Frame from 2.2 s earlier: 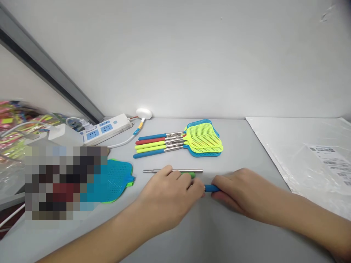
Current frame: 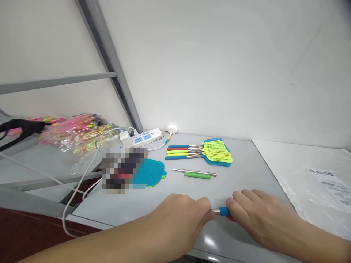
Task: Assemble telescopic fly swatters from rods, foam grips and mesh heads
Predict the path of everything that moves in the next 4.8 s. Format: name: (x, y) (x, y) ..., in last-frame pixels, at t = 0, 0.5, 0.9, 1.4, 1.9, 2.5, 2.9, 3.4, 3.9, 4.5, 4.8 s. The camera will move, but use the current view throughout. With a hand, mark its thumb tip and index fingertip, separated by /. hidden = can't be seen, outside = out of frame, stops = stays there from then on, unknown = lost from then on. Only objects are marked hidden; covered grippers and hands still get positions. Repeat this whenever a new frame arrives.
blue foam grip: (227, 212) (210, 185) (191, 175) (193, 166) (198, 165) (201, 167) (200, 167) (200, 166) (196, 167) stops
telescopic metal rod: (214, 211) (199, 162) (192, 165) (194, 166) (198, 166) (203, 168) (202, 168) (200, 167) (191, 166) stops
yellow-green mesh swatter head: (217, 151) (217, 151) (217, 151) (217, 151) (217, 151) (217, 151) (217, 151) (217, 151) (217, 151) (217, 151) (229, 145)
yellow-green foam grip: (177, 152) (177, 152) (177, 152) (177, 152) (177, 152) (177, 152) (177, 152) (177, 152) (177, 152) (182, 151) (186, 147)
telescopic metal rod: (195, 150) (195, 150) (195, 150) (195, 150) (195, 150) (195, 150) (195, 150) (195, 150) (195, 150) (195, 150) (202, 146)
left hand: (204, 213)/(196, 221) (187, 162)/(187, 167) (187, 165)/(186, 169) (194, 173)/(193, 170) (194, 178)/(196, 169) (197, 182)/(202, 171) (196, 181)/(202, 172) (197, 178)/(200, 170) (177, 151)/(177, 150) (177, 149)/(178, 151) (180, 147)/(181, 149)
right hand: (241, 205)/(239, 212) (223, 197)/(206, 189) (198, 184)/(202, 186) (204, 174)/(205, 174) (220, 151)/(217, 158) (220, 153)/(211, 153) (216, 157)/(208, 155) (212, 161)/(208, 156) (208, 170)/(206, 163) stops

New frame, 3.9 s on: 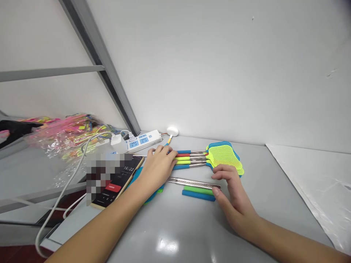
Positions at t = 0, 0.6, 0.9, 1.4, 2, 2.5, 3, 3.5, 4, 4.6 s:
yellow-green mesh swatter head: (225, 157) (225, 157) (240, 153) (314, 181) (272, 167) (298, 183) (296, 191) (289, 190) stops
yellow-green foam grip: (182, 159) (183, 158) (188, 155) (217, 193) (213, 178) (206, 175) (204, 183) stops
telescopic metal rod: (198, 158) (198, 158) (207, 153) (245, 188) (240, 171) (241, 176) (238, 185) stops
left hand: (177, 159)/(177, 157) (178, 157)/(179, 159) (180, 155)/(182, 158) (210, 200)/(214, 196) (198, 188)/(206, 182) (197, 180)/(198, 175) (192, 184)/(202, 185) (193, 184)/(199, 183) stops
right hand: (216, 189)/(213, 179) (214, 190)/(212, 181) (214, 191)/(212, 182) (238, 182)/(222, 173) (240, 165)/(229, 175) (237, 170)/(229, 182) (232, 178)/(228, 196) (232, 177)/(225, 196) stops

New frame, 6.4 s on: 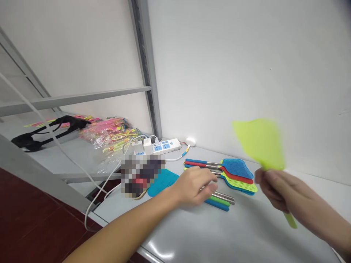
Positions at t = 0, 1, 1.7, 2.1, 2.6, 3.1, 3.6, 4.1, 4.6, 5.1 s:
yellow-green mesh swatter head: hidden (200, 166) (181, 180) (170, 183) (160, 182) (167, 184) stops
yellow-green foam grip: hidden hidden (243, 176) (220, 176) (261, 189) (249, 188) (233, 188) (233, 188) (239, 193) (238, 198)
telescopic metal rod: hidden (235, 172) (211, 184) (215, 194) (222, 213) (284, 184) (259, 193) (255, 193) (255, 187) (256, 182)
left hand: (218, 189)/(217, 190) (201, 157)/(204, 158) (174, 176)/(178, 161) (170, 206)/(178, 195) (177, 200)/(186, 193) (249, 196)/(246, 195) (230, 189)/(230, 193) (236, 190)/(223, 191) (231, 191)/(238, 191) (234, 200)/(229, 200)

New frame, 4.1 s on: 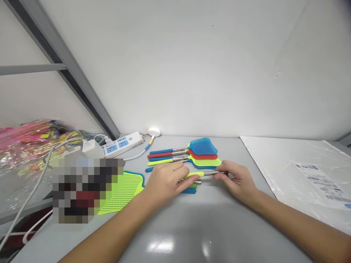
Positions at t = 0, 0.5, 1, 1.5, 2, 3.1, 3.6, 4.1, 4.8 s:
yellow-green foam grip: (194, 175) (199, 178) (200, 183) (158, 148) (192, 177) (178, 166) (202, 198) (218, 240) (218, 238)
telescopic metal rod: (215, 172) (215, 166) (215, 161) (216, 156) (211, 175) (210, 162) (229, 166) (175, 178) (162, 182)
left hand: (196, 177)/(185, 181) (192, 179)/(199, 176) (197, 186)/(192, 187) (164, 151)/(158, 158) (194, 180)/(194, 172) (176, 165)/(181, 166) (200, 191)/(205, 188) (219, 231)/(208, 222) (217, 236)/(203, 230)
right hand: (216, 174)/(216, 176) (207, 182)/(210, 190) (218, 187)/(219, 197) (227, 160)/(224, 159) (219, 175)/(214, 171) (225, 160)/(223, 161) (230, 159)/(227, 174) (186, 175)/(186, 179) (172, 175)/(173, 181)

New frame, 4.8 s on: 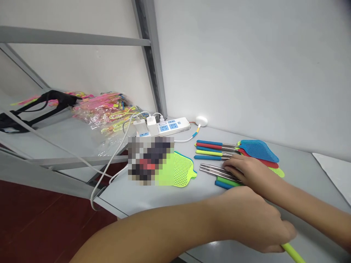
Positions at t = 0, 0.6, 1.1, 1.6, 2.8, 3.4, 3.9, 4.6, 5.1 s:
yellow-green foam grip: (292, 253) outside (341, 250) (288, 217) (240, 197) (269, 196) (266, 192) (271, 193) (271, 194)
telescopic metal rod: (222, 169) (241, 169) (241, 169) (241, 169) (241, 169) (254, 169) (251, 170) (252, 171) (247, 172)
left hand: (289, 249)/(267, 235) outside/(297, 246) outside (252, 149)/(257, 146) (243, 152)/(247, 155) (266, 220)/(252, 163) (253, 201)/(251, 169) (254, 199)/(256, 173) (253, 198)/(256, 175)
right hand: (227, 166)/(223, 172) (263, 178)/(254, 175) (293, 252)/(274, 225) (268, 217)/(262, 212) (239, 197)/(233, 189) (257, 206)/(255, 184) (261, 210)/(253, 189) (264, 209)/(254, 194) (267, 205)/(256, 191)

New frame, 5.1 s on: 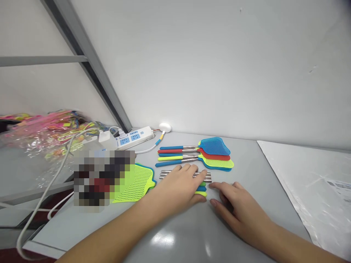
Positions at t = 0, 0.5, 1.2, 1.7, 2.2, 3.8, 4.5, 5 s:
yellow-green foam grip: (200, 194) (193, 200) stops
telescopic metal rod: (200, 173) (169, 172) stops
blue foam grip: (171, 148) (171, 148) (171, 148) (193, 144) (231, 211) (234, 261) (172, 252) (217, 235)
blue mesh swatter head with metal rod: (214, 146) (214, 146) (218, 145) (253, 150) hidden (340, 235) outside (305, 150)
left hand: (205, 197)/(208, 174) (210, 211)/(207, 176) (216, 203)/(213, 180) (219, 200)/(218, 172) (237, 228)/(219, 206) outside (190, 246)/outside (217, 238)/(220, 237)
right hand: (215, 201)/(210, 189) (220, 189)/(216, 177) (187, 147)/(189, 150) (210, 153)/(212, 152) unknown

